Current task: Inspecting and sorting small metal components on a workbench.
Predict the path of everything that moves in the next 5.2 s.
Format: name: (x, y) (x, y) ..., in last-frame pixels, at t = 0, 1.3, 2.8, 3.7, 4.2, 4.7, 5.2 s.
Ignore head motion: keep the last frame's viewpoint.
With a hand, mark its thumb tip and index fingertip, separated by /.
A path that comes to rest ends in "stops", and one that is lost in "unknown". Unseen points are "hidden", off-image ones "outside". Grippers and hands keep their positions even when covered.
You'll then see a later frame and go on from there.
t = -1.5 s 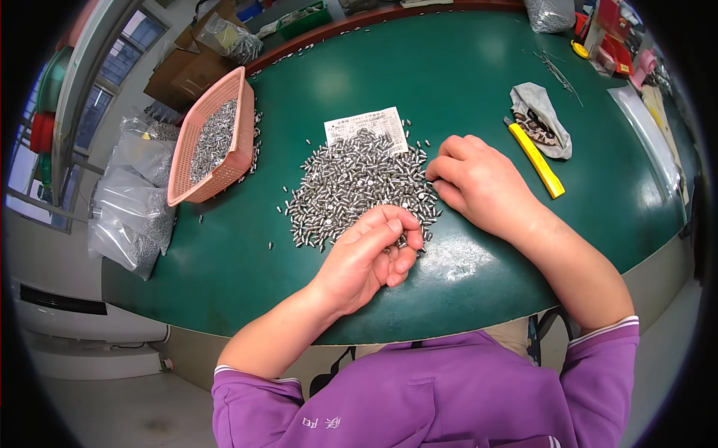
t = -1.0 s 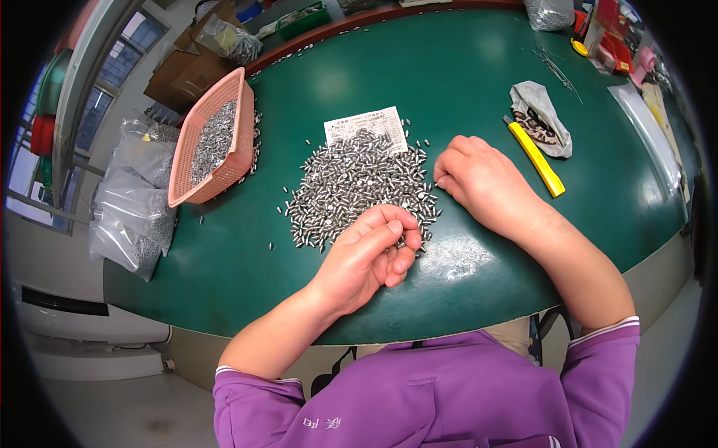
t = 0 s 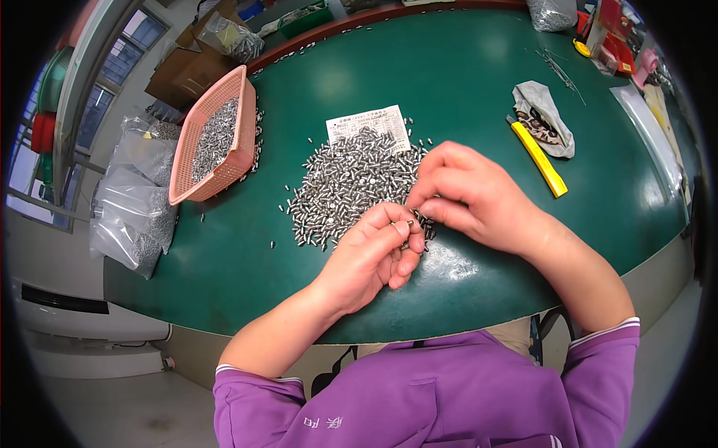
handful of small metal pins: (403, 245) (397, 239) (397, 237) (395, 242) (399, 241) (391, 226) (398, 241)
small metal pin: hidden hidden hidden hidden (434, 196) (416, 221) (404, 219)
left hand: (404, 221)/(412, 222) (390, 209)/(411, 221) (389, 209)/(413, 211) (393, 215)/(412, 223) (399, 214)/(413, 218) (407, 222)/(413, 213) (395, 211)/(412, 221)
right hand: (426, 212)/(421, 202) (452, 193)/(444, 182) (457, 213)/(451, 204) (445, 186)/(439, 176) (446, 199)/(440, 190) (424, 222)/(414, 215) (447, 204)/(439, 197)

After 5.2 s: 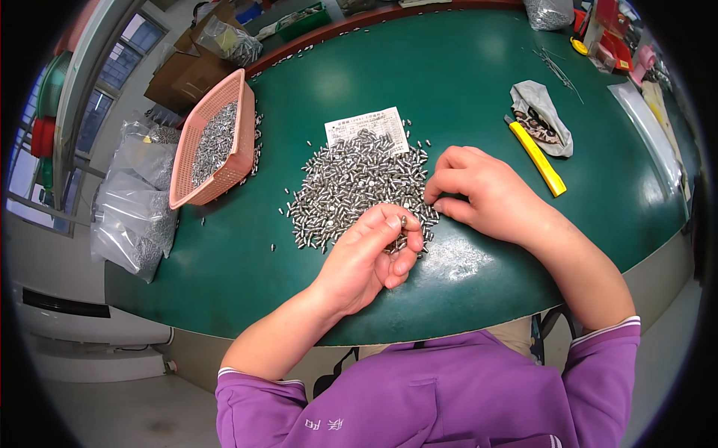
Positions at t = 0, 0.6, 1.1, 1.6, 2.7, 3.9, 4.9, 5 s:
handful of small metal pins: (397, 242) (390, 232) (396, 240) (389, 226) stops
left hand: (394, 213)/(411, 222) (406, 228)/(417, 224) (391, 214)/(415, 223) (403, 221)/(414, 215) (410, 227)/(412, 218) (410, 228)/(416, 225) (412, 233)/(411, 218) (409, 228)/(409, 219)
right hand: (446, 205)/(438, 198) (420, 231)/(412, 220) (451, 206)/(443, 198) (437, 211)/(436, 201) (428, 229)/(423, 216) (425, 227)/(419, 216) stops

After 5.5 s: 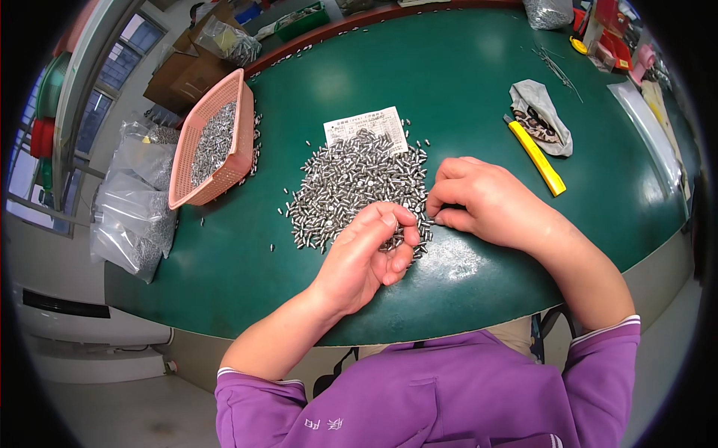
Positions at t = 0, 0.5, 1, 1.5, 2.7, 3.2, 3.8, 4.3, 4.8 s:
left hand: (388, 212)/(407, 217) (411, 231)/(411, 218) (387, 213)/(408, 216) (402, 220)/(412, 220) (405, 228)/(409, 217) (384, 211)/(406, 222) (393, 216)/(404, 223) (403, 223)/(408, 214) (382, 208)/(407, 220)
right hand: (446, 221)/(437, 210) (419, 231)/(411, 218) (444, 207)/(439, 199) (436, 214)/(436, 200) (419, 232)/(416, 218) (442, 203)/(437, 193) (441, 206)/(439, 198) (416, 224)/(415, 211) (444, 199)/(442, 187)

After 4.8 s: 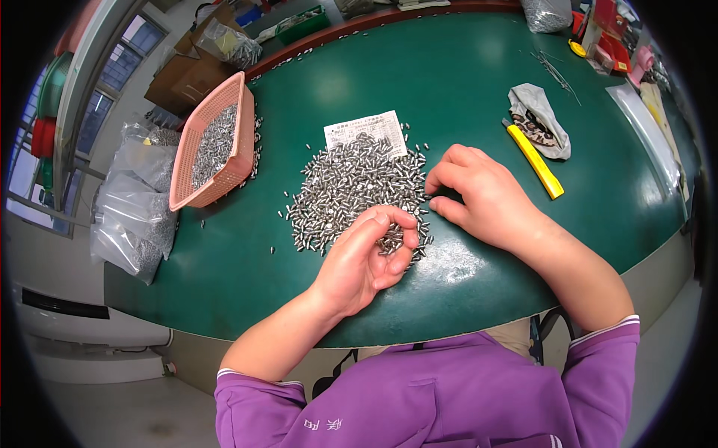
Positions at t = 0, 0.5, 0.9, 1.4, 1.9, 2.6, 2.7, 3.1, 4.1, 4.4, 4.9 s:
small metal pin: (427, 198) (413, 214) (398, 228) hidden hidden hidden hidden hidden hidden hidden hidden
small metal pin: hidden hidden hidden (423, 203) (411, 214) hidden hidden hidden hidden hidden hidden
small metal pin: hidden hidden hidden hidden hidden (425, 193) (425, 194) (407, 216) hidden hidden hidden
left hand: (382, 211)/(405, 222) (395, 220)/(406, 222) (391, 220)/(404, 225) (388, 216)/(403, 231) (396, 219)/(407, 217) (387, 213)/(408, 223) (389, 214)/(408, 224) (396, 220)/(407, 220) (391, 217)/(406, 223) (397, 220)/(409, 225) (386, 216)/(406, 225)
right hand: (442, 202)/(441, 190) (426, 211)/(427, 198) (435, 195)/(431, 185) (437, 206)/(434, 196) (424, 211)/(422, 199) (437, 197)/(436, 185) (436, 197)/(438, 187) (420, 215)/(416, 202) (434, 206)/(438, 194) (414, 233)/(416, 214) (442, 188)/(438, 178)

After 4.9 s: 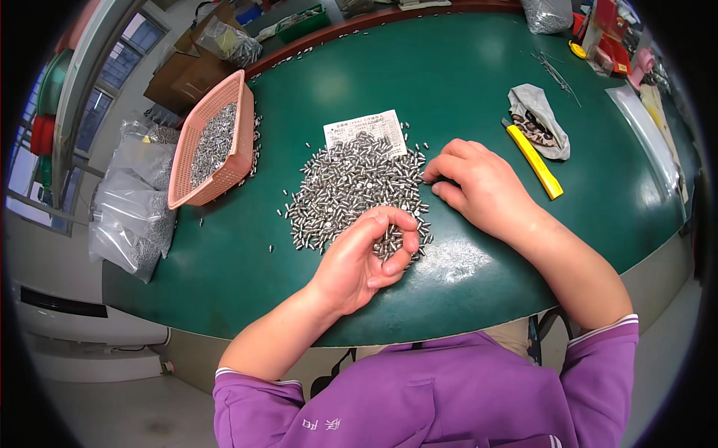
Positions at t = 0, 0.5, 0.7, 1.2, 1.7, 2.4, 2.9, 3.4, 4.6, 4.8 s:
small metal pin: hidden hidden hidden hidden hidden (413, 214) (397, 222) hidden hidden hidden
left hand: (385, 214)/(405, 224) (402, 224)/(405, 213) (394, 217)/(403, 216) (388, 218)/(403, 220) (396, 220)/(404, 218) (390, 214)/(406, 216) (389, 217)/(405, 222) (392, 217)/(400, 221) (384, 212)/(400, 222) (390, 214)/(400, 221)
right hand: (442, 187)/(437, 177) (415, 220)/(412, 209) (424, 208)/(422, 195) (435, 207)/(433, 196) (423, 214)/(420, 202) (425, 214)/(428, 201) (434, 198)/(428, 189) (432, 208)/(431, 199) (441, 215)/(438, 204) (438, 218)/(436, 207)

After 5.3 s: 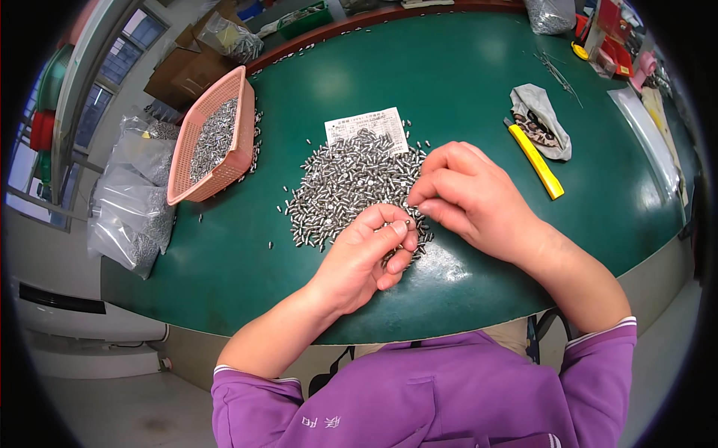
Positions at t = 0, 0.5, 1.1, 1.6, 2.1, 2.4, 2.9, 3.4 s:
handful of small metal pins: (390, 252) (387, 240) (387, 252) (389, 248) (386, 238) (386, 238) (390, 254) (388, 245)
left hand: (401, 221)/(407, 221) (384, 211)/(403, 215) (398, 220)/(404, 217) (397, 216)/(407, 218) (382, 208)/(406, 215) (383, 209)/(404, 214) (399, 219)/(412, 217) (395, 217)/(403, 220)
right hand: (427, 211)/(424, 201) (438, 216)/(431, 205) (434, 202)/(432, 195) (437, 198)/(431, 185) (444, 181)/(437, 170) (448, 180)/(446, 171) (415, 234)/(416, 210) (448, 180)/(442, 169)

